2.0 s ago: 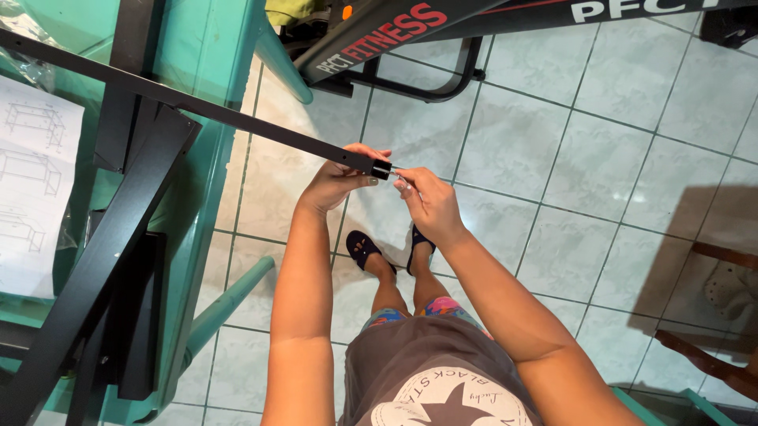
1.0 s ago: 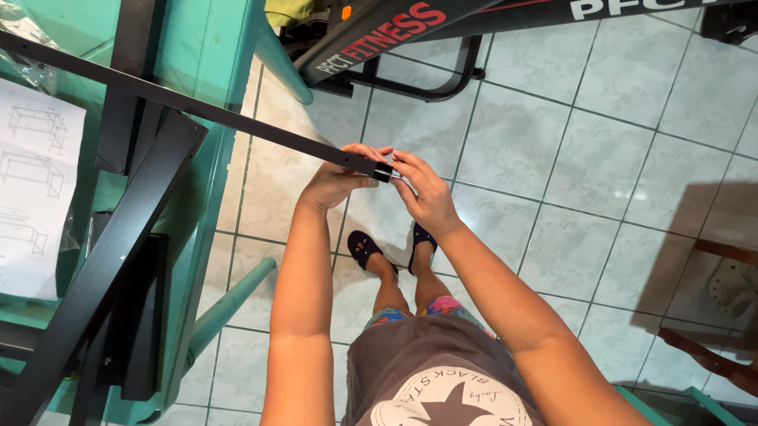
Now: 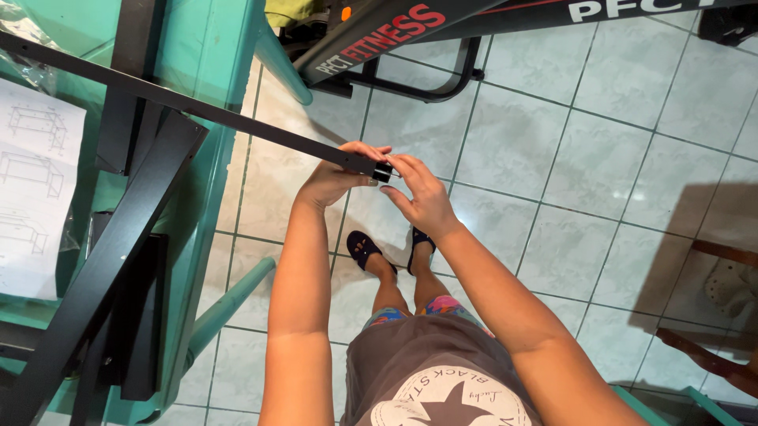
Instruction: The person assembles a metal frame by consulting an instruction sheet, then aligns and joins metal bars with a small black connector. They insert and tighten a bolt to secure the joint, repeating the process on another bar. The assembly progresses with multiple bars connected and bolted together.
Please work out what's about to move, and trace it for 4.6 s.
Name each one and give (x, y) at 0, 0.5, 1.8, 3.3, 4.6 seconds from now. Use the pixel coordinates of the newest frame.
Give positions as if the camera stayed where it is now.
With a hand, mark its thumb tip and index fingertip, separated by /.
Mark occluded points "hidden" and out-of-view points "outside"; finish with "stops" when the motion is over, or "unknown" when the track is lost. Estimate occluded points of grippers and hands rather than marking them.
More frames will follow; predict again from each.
long black metal frame bar: (172, 97) (137, 75) (78, 17) (74, 32) (76, 40)
small silver hex key: (396, 175) (403, 171) hidden (386, 128) (384, 135)
left hand: (373, 186)/(374, 163) (321, 140)/(301, 128) (314, 82)/(304, 81) (356, 134)/(359, 119) (354, 131)/(364, 116)
right hand: (384, 189)/(390, 157) (382, 180)/(392, 157) (374, 138)/(390, 114) (379, 140)/(380, 107) (387, 133)/(379, 128)

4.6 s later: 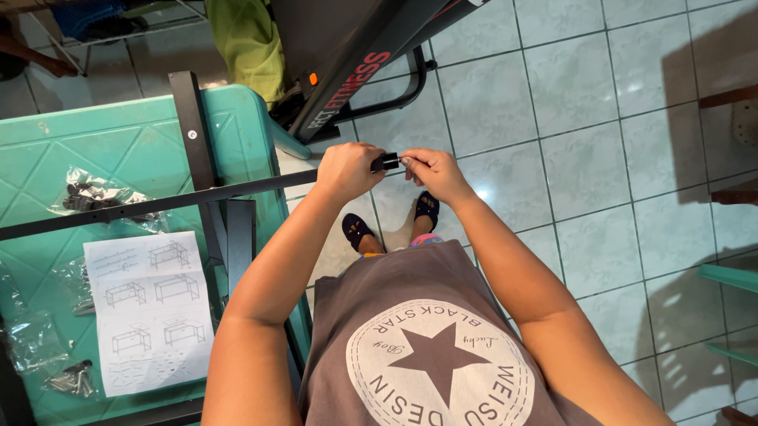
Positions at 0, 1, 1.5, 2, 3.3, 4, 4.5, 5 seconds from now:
right hand: (405, 161)/(398, 160) (411, 152)/(407, 146) (405, 154)/(402, 151) (403, 155)/(400, 153) (408, 164)/(401, 151) (407, 163)/(401, 150) (408, 164)/(402, 152) (411, 158)/(406, 155)

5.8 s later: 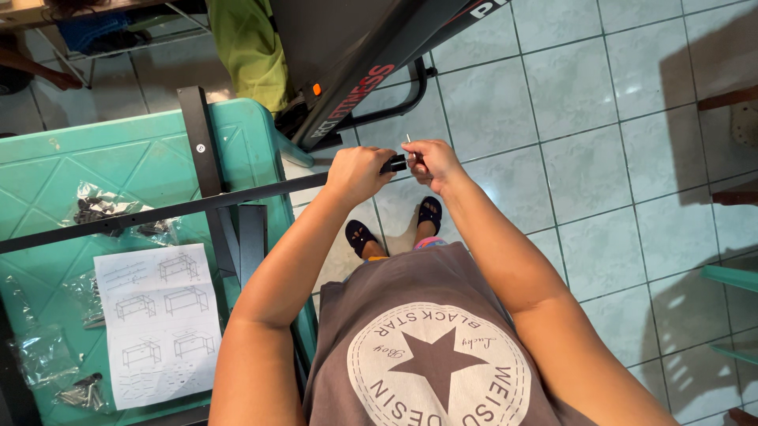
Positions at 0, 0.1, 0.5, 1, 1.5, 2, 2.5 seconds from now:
long black metal frame bar: (193, 206) (194, 206) (192, 207) (189, 208) (186, 210) (190, 206) (153, 233)
small silver hex key: (411, 146) (410, 148) (412, 148) (425, 153) (427, 170) (428, 166) (378, 158)
left hand: (391, 176)/(393, 156) (391, 176)/(392, 156) (392, 178)/(391, 158) (384, 177)/(383, 163) (375, 176)/(373, 169) (365, 175)/(376, 159) (330, 219)/(321, 196)
right hand: (406, 143)/(416, 156) (406, 144)/(417, 157) (408, 147)/(414, 160) (424, 147)/(432, 161) (427, 167)/(425, 178) (425, 168)/(421, 168) (376, 160)/(372, 163)

